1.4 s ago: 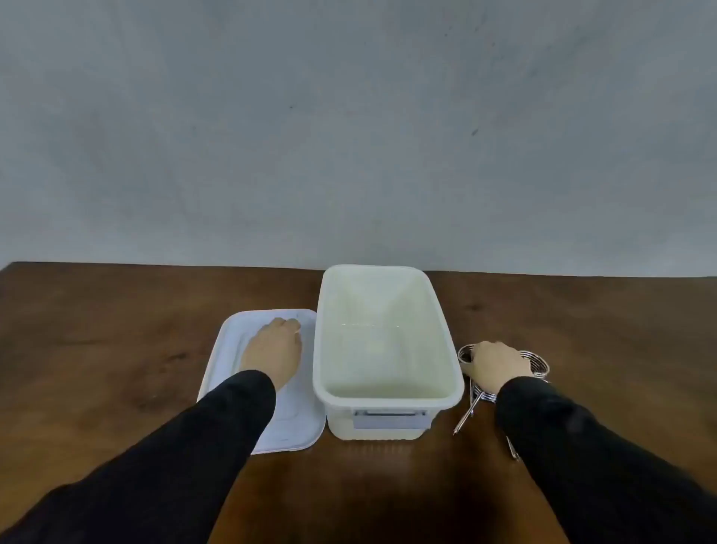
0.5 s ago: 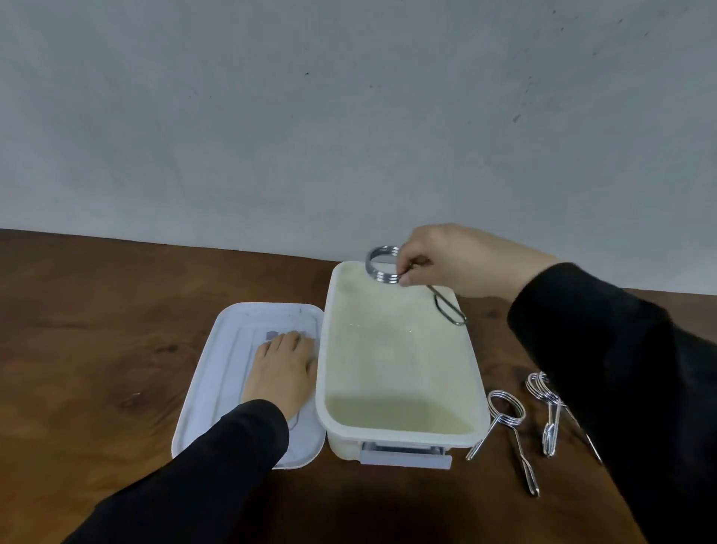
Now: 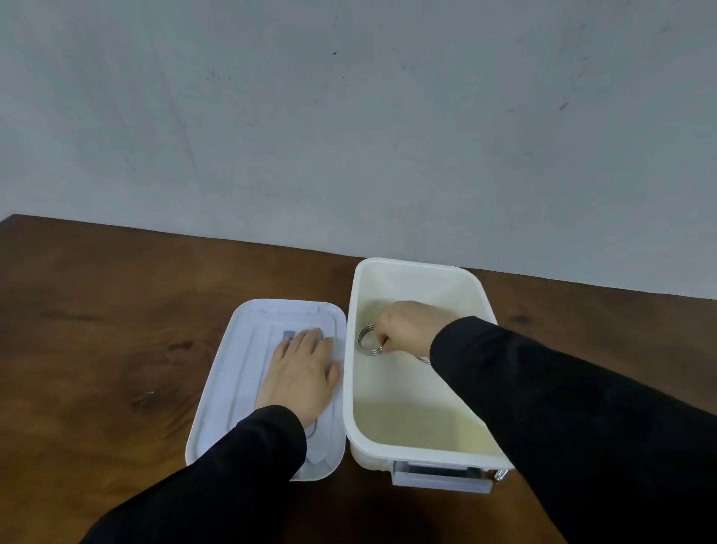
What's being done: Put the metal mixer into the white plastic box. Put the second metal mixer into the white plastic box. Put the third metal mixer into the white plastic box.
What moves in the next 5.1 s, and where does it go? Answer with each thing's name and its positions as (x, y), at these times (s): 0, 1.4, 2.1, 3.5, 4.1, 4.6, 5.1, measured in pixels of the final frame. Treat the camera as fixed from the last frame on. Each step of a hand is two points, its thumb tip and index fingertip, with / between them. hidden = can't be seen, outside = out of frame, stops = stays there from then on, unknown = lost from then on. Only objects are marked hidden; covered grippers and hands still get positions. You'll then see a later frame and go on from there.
metal spring mixer: (501, 473) (539, 443) (461, 283) (390, 338) stops
metal spring mixer: (610, 424) (610, 424) (610, 424) (610, 424) (610, 424) (604, 426) (577, 347)
left hand: (335, 362)/(331, 345) (326, 362)/(318, 337) (325, 357)/(319, 343) (325, 357)/(317, 344) (320, 366)/(319, 349) stops
right hand: (389, 345)/(397, 346) (519, 423)/(529, 417) (449, 278)/(452, 280) (379, 325)/(395, 335) (567, 367)/(581, 377) (585, 410)/(597, 422) (562, 342)/(563, 338)

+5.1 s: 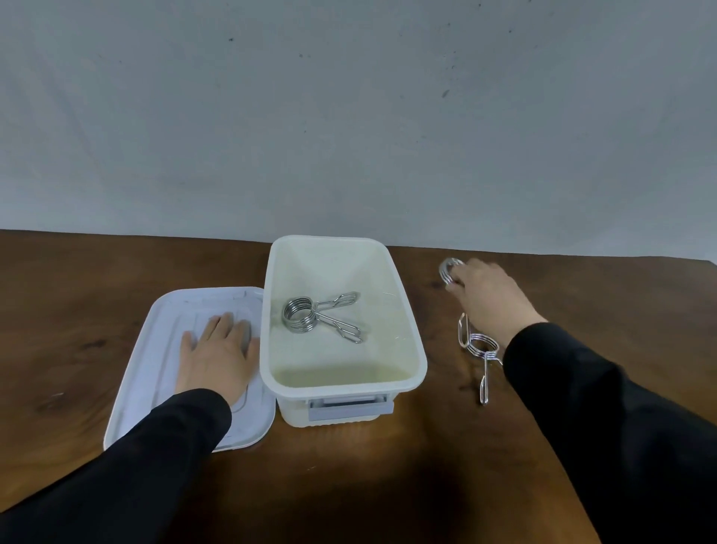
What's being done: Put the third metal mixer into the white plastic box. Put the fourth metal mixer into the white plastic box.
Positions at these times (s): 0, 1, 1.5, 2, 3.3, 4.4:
metal spring mixer: (464, 292) (297, 371) (304, 372) stops
metal spring mixer: (488, 359) (488, 359) (488, 359) (476, 356) (301, 364) (307, 369)
right hand: (455, 292)/(456, 288) (315, 376)/(323, 373) (422, 253)/(431, 275) (475, 353)/(475, 360) (310, 375)/(312, 374) (313, 375)/(293, 371)

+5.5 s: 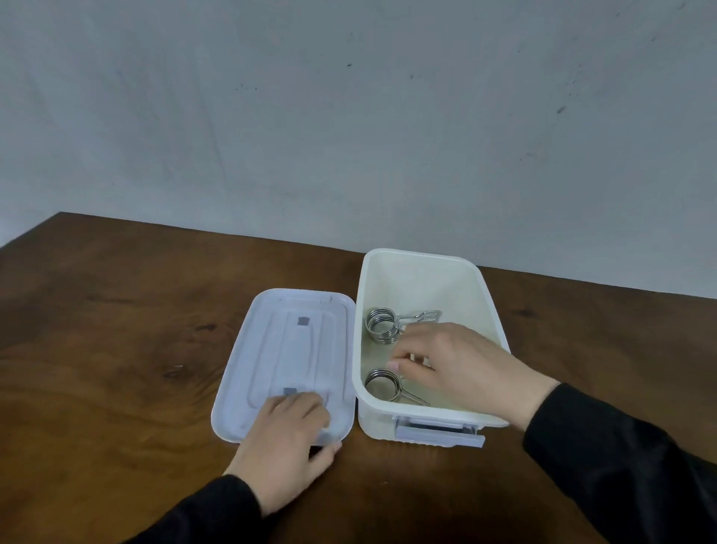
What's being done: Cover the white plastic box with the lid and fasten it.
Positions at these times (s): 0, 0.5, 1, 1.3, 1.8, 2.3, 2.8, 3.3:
pale blue plastic lid: (291, 362) (276, 350) (394, 245) (435, 299) (429, 330) (431, 330) (442, 322) (450, 325)
white plastic box: (426, 348) (426, 348) (426, 348) (426, 348) (426, 348) (426, 373) (435, 363) (442, 366)
left hand: (341, 439)/(330, 434) (289, 416)/(296, 415) (282, 300)/(311, 304) (369, 329)/(356, 302) (370, 361)/(353, 335) (361, 342)/(352, 313) (370, 271)/(369, 279) (372, 309)/(365, 311)
right hand: (388, 358)/(394, 365) (381, 376)/(396, 392) (477, 233)/(461, 231) (485, 239)/(478, 226) (462, 263)/(463, 258) (470, 263)/(461, 266) (532, 331)/(545, 342) (528, 327)/(519, 328)

